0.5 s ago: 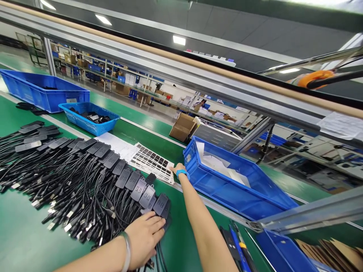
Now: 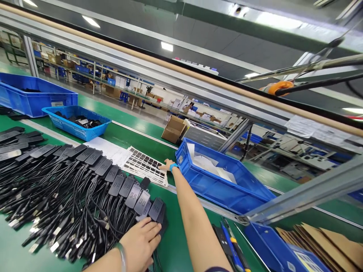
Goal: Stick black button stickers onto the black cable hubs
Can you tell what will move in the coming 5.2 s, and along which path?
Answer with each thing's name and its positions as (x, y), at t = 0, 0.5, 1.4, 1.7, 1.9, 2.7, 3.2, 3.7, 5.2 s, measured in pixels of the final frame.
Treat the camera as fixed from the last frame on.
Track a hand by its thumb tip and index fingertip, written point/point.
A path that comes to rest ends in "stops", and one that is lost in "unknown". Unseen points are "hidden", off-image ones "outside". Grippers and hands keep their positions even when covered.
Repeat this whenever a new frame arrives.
white sheet of black button stickers: (146, 163) (149, 160) (149, 164) (155, 224) (166, 259) outside outside outside outside
left hand: (158, 265)/(162, 239) (157, 261)/(161, 235) (154, 253)/(161, 236) (159, 250)/(172, 246) outside outside outside outside outside
right hand: (164, 164)/(166, 162) (163, 158)/(165, 159) (172, 164)/(169, 162) (192, 246)/(182, 235) outside outside outside outside outside

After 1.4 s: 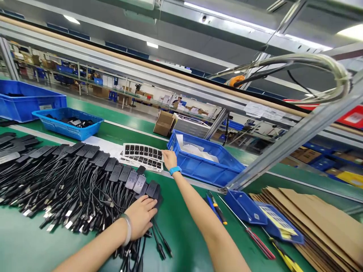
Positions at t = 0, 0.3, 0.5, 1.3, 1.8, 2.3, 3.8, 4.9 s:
white sheet of black button stickers: (143, 153) (150, 191) (160, 217) (169, 247) (170, 246) (179, 254) outside outside
left hand: (154, 223)/(159, 210) (156, 214)/(166, 209) (171, 242)/(169, 245) (191, 267)/outside (191, 266)/(184, 266) (179, 265)/(173, 266) outside outside
right hand: (164, 153)/(161, 151) (182, 209)/(174, 203) (197, 254)/(188, 248) outside (203, 271)/outside outside outside outside

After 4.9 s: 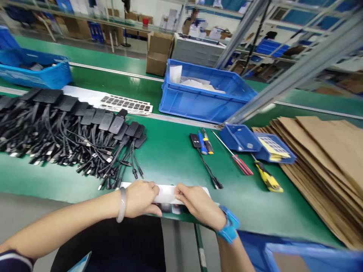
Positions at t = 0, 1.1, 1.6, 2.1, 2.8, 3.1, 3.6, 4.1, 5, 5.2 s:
white sheet of black button stickers: (164, 194) (158, 193) (144, 178) (149, 183) (148, 190) (150, 189) (149, 181) (146, 178) stops
black cable hub: hidden (132, 130) (132, 130) (132, 130) (132, 130) (132, 130) (132, 130) (132, 130) (146, 152) (147, 157)
black button sticker: hidden (195, 209) (179, 186) (184, 187) (180, 196) (182, 191) (211, 168) (190, 144) (153, 154) (150, 155)
black button sticker: hidden (187, 199) (170, 182) (174, 184) (171, 191) (172, 188) (171, 174) (168, 173) stops
left hand: (160, 208)/(154, 197) (124, 179)/(127, 149) (116, 165)/(114, 147) (118, 172)/(117, 159) (118, 178)/(120, 167) (118, 180)/(119, 169) (119, 185)/(118, 167) (127, 138)/(131, 132) (151, 163)/(154, 159) (150, 169)/(153, 155)
right hand: (177, 196)/(178, 199) (195, 179)/(194, 182) (181, 174)/(179, 173) (188, 177)/(187, 174) (185, 190)/(187, 184) (186, 186)/(185, 179) (224, 171)/(225, 171) (201, 138)/(201, 140) (155, 142)/(158, 145) (153, 144)/(156, 146)

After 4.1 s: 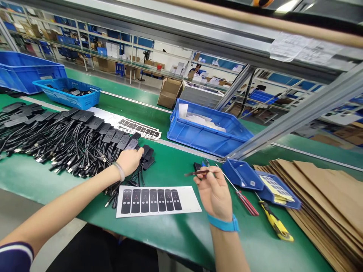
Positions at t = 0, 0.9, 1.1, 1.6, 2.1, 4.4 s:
black cable hub: (144, 152) (156, 175) (156, 180) (157, 182) (157, 184) (158, 172)
black button sticker: (197, 173) (162, 182) (159, 184) (158, 186) (159, 189) (159, 172)
left hand: (138, 158)/(142, 153) (161, 185)/(161, 183) (159, 191)/(160, 178) (158, 189)/(161, 178) (158, 190)/(161, 178) (154, 169)/(159, 163)
right hand: (206, 169)/(206, 171) (165, 166)/(166, 169) (163, 167)/(165, 170) (161, 170)/(162, 172) (162, 172)/(163, 174) (150, 175)/(156, 157)

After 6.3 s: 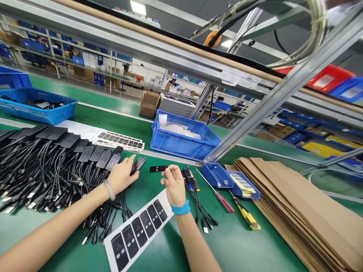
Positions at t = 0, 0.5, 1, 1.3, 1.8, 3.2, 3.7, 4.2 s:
black cable hub: (138, 164) (140, 190) (142, 195) (142, 193) (142, 194) (140, 193) (137, 190) (138, 182)
black button sticker: (158, 168) (144, 187) (144, 193) (145, 193) (142, 192) (140, 193) (137, 190) (138, 182)
left hand: (139, 172)/(138, 159) (143, 200)/(142, 189) (144, 204)/(145, 190) (144, 203)/(145, 189) (144, 202)/(145, 189) (142, 196)/(142, 189) (139, 191)/(139, 185) (136, 182)/(137, 176)
right hand: (166, 168)/(168, 169) (150, 178)/(151, 180) (147, 182)/(148, 185) (149, 181)/(150, 184) (146, 182)/(147, 185) (143, 185)/(148, 178) (138, 192)/(138, 177) (134, 189)/(141, 170)

